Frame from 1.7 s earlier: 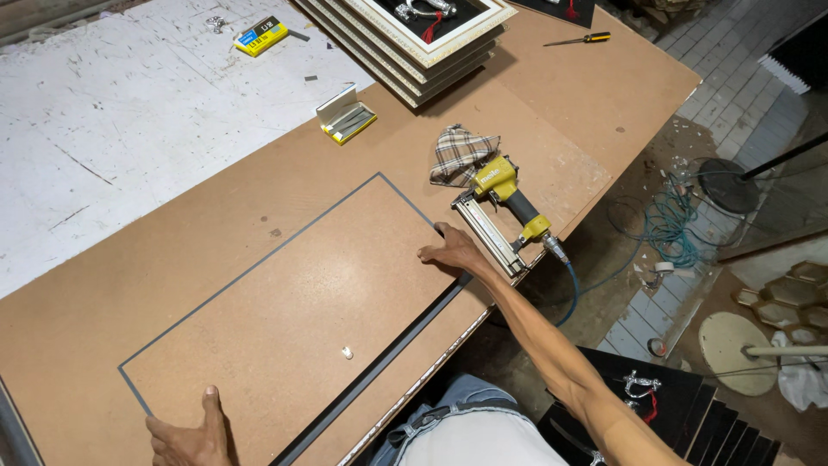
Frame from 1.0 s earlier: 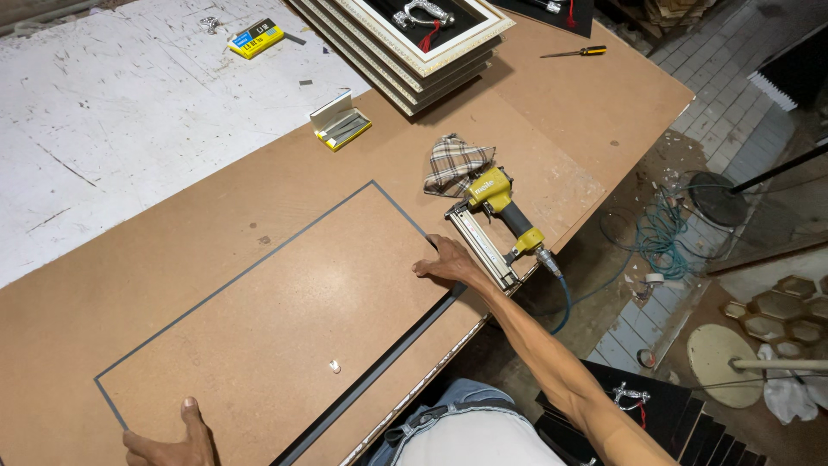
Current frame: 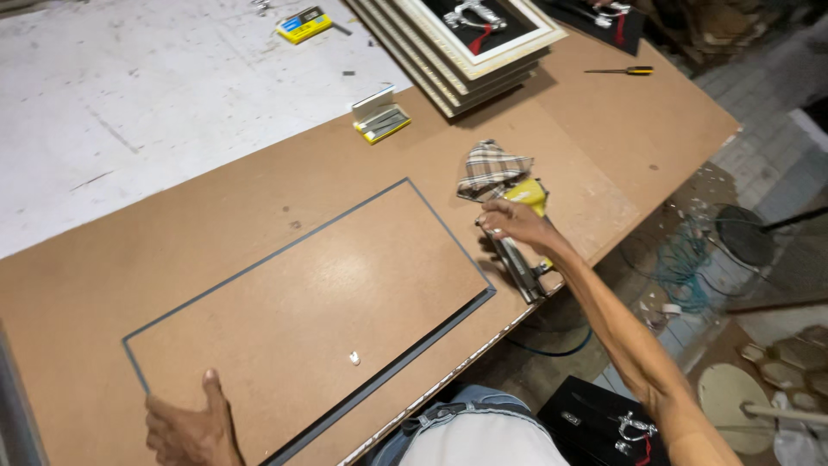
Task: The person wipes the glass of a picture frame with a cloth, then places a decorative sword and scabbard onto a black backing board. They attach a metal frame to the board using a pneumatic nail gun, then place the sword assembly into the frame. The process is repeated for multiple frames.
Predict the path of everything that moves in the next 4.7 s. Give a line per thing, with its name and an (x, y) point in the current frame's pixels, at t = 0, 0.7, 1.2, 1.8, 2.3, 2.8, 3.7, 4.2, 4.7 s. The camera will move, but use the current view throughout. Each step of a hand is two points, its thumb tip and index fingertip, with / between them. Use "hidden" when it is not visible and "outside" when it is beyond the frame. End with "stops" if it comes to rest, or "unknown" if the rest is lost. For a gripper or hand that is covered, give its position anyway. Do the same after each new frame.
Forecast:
white and gold framed sword display with brown backing: (310, 324) (311, 320) (311, 321) (310, 320) (312, 321) (310, 321) (308, 323) (312, 321) (303, 297)
left hand: (214, 379)/(149, 405) (199, 375)/(145, 388) (199, 376)/(148, 384) (199, 376)/(151, 376) (198, 382)/(136, 409) (201, 381)/(148, 400) (197, 382)/(144, 399) (202, 384)/(137, 411) (94, 403)/(79, 405)
right hand: (483, 219)/(481, 206) (434, 273)/(447, 234) (434, 274)/(446, 236) (434, 275)/(447, 236) (435, 273)/(448, 235) (436, 273)/(448, 235) (435, 274)/(449, 235) (437, 274)/(449, 234) (449, 211)/(448, 206)

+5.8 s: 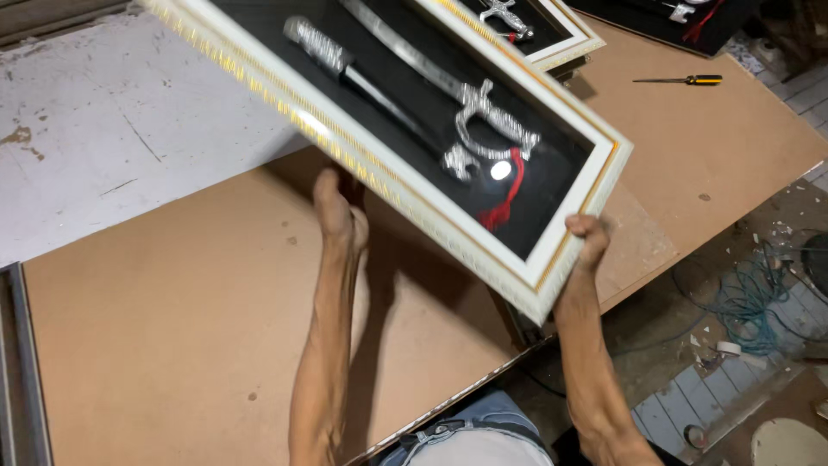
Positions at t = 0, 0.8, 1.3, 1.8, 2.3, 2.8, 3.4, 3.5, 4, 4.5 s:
white and gold framed sword display with brown backing: (408, 110) (513, 42) (513, 42) (513, 42) hidden hidden hidden hidden hidden hidden
black backing board with silver sword and scabbard: (666, 17) (666, 17) (666, 17) (724, 168) (560, 263) (306, 317) (271, 350) (300, 355) (293, 383) (276, 393)
left hand: (334, 163)/(349, 146) (415, 308)/(425, 307) (480, 318)/(490, 321) (517, 347)/(526, 350) (447, 341)/(450, 326) (220, 324)/(211, 302) (327, 361)/(301, 344) (343, 375)/(324, 352) (321, 422)/(312, 404) (310, 425)/(298, 409)
right hand: (573, 225)/(566, 218) (584, 106)/(577, 104) (738, 269)/(735, 279) (744, 246)/(749, 245) (624, 381)/(631, 381) outside (384, 465)/(376, 440) outside (380, 358)/(366, 337) (372, 354)/(360, 339)

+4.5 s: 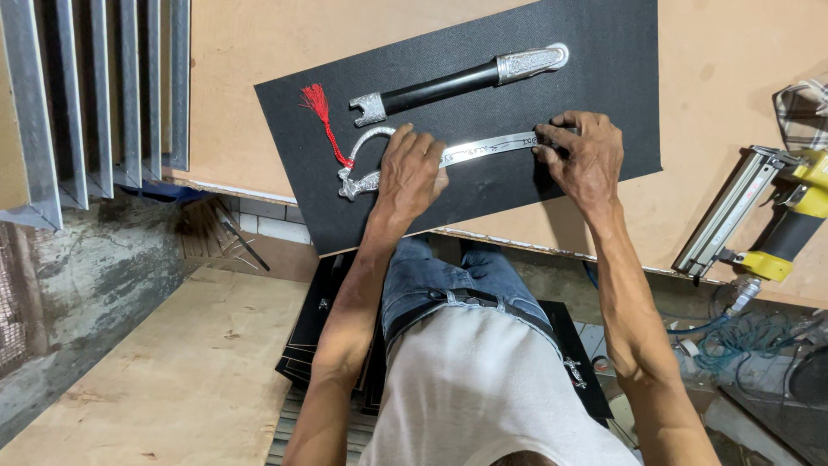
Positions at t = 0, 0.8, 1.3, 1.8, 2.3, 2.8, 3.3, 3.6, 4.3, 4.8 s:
black backing board with silver sword and scabbard: (468, 122) (470, 121) (467, 121) (459, 118) (495, 179) (497, 199) (527, 229) (553, 198) (539, 148) (530, 129)
yellow pneumatic nail gun: (772, 214) (772, 214) (772, 214) (772, 214) (772, 214) (783, 212) (719, 285) (680, 330) (472, 242) (462, 250)
left hand: (438, 167)/(440, 146) (436, 163)/(439, 145) (436, 163)/(434, 150) (436, 167)/(437, 152) (434, 208)/(443, 188) (422, 273)/(438, 201) (421, 257)/(436, 169) (425, 219)/(440, 134) (433, 223)/(439, 134) (444, 233)/(441, 143)
right hand: (537, 152)/(542, 129) (535, 148)/(541, 128) (537, 144)/(541, 126) (571, 137)/(610, 99) (607, 225)/(651, 199) (754, 213)/(784, 221) unknown

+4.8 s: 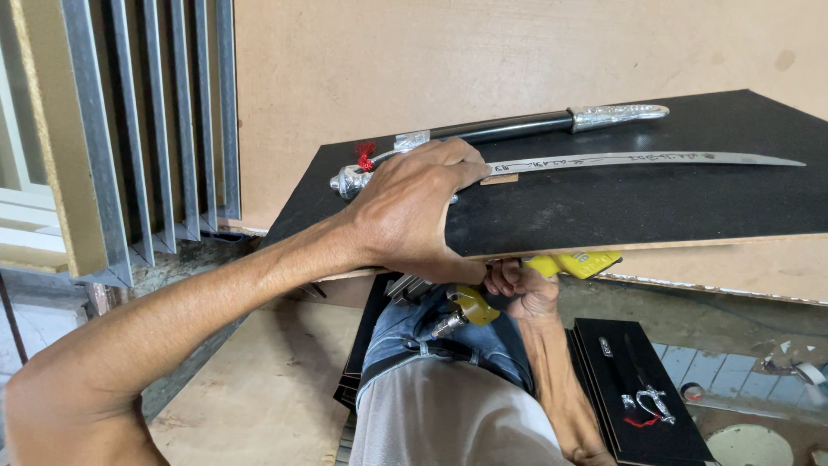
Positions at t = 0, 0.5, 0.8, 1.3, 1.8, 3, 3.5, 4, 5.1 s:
black backing board with silver sword and scabbard: (556, 179) (557, 178) (558, 175) (558, 177) (555, 182) (529, 192) (519, 169) (511, 171) (517, 164)
yellow pneumatic nail gun: (511, 281) (512, 277) (513, 275) (510, 279) (508, 275) outside outside outside outside
left hand: (484, 272)/(475, 176) (479, 266)/(477, 176) (477, 265)/(478, 181) (485, 268)/(477, 180) (473, 265)/(477, 181) (477, 301)/(486, 215) (488, 207)/(487, 196) (476, 206)/(490, 195) (483, 246)/(494, 248)
right hand: (517, 282)/(526, 283) (519, 279)/(519, 269) (518, 276)/(514, 254) (516, 280)/(514, 258) (514, 279)/(509, 257) outside unknown

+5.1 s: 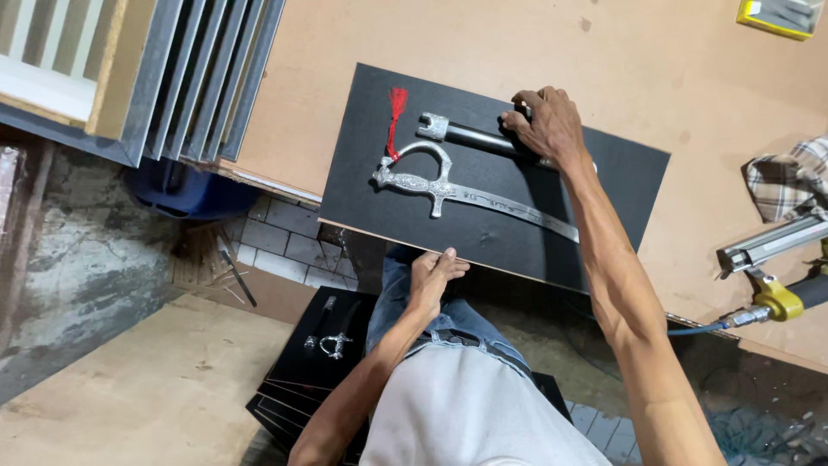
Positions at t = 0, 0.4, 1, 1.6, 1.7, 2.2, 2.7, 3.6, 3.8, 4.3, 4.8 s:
black backing board with silver sword and scabbard: (492, 181) (600, 132) outside outside (528, 451) (512, 431) (507, 441) hidden hidden hidden hidden
empty white and gold picture frame with glass: (58, 58) (58, 58) (58, 58) (58, 58) (58, 58) (58, 58) (58, 58) (58, 58) (58, 58) outside outside
left hand: (450, 248)/(457, 254) (503, 147)/(509, 154) outside (559, 372)/(560, 374) (502, 335)/(507, 340) (442, 304)/(432, 294) (472, 336)/(462, 326) unknown
right hand: (505, 115)/(519, 107) (729, 150)/(725, 156) outside outside outside (505, 450)/(512, 452) outside (601, 213)/(603, 202) (552, 121)/(548, 109) outside outside

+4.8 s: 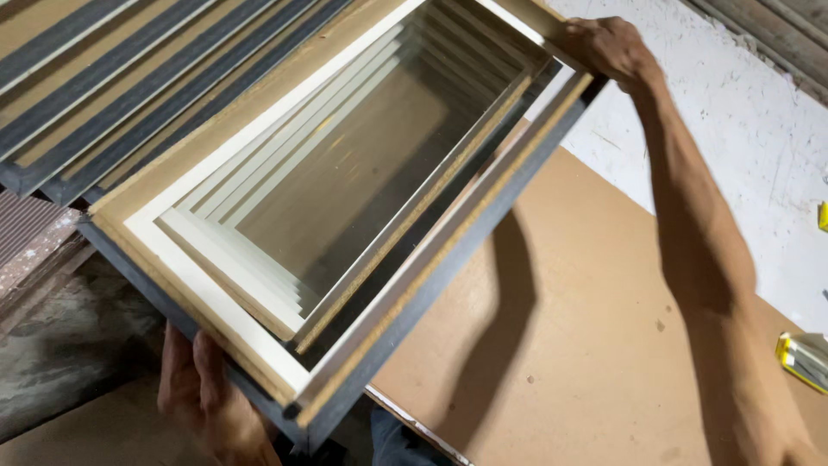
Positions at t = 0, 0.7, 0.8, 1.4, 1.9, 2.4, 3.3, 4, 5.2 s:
empty white and gold picture frame with glass: (343, 181) (630, 432) (611, 426) (636, 376) (740, 452) (734, 432) (538, 378) (545, 396) (563, 402)
plaid cloth: outside outside outside outside outside outside outside outside (500, 369)
left hand: (204, 333)/(203, 297) (427, 281)/(484, 263) (439, 276)/(477, 258) (480, 278)/(476, 262) (556, 243)/(522, 209) (555, 250)/(539, 225) (408, 323)/(408, 318) (442, 295)/(450, 284) (443, 298)/(452, 286)
right hand: (579, 26)/(562, 32) outside outside outside outside outside outside outside (504, 403)/(505, 359)

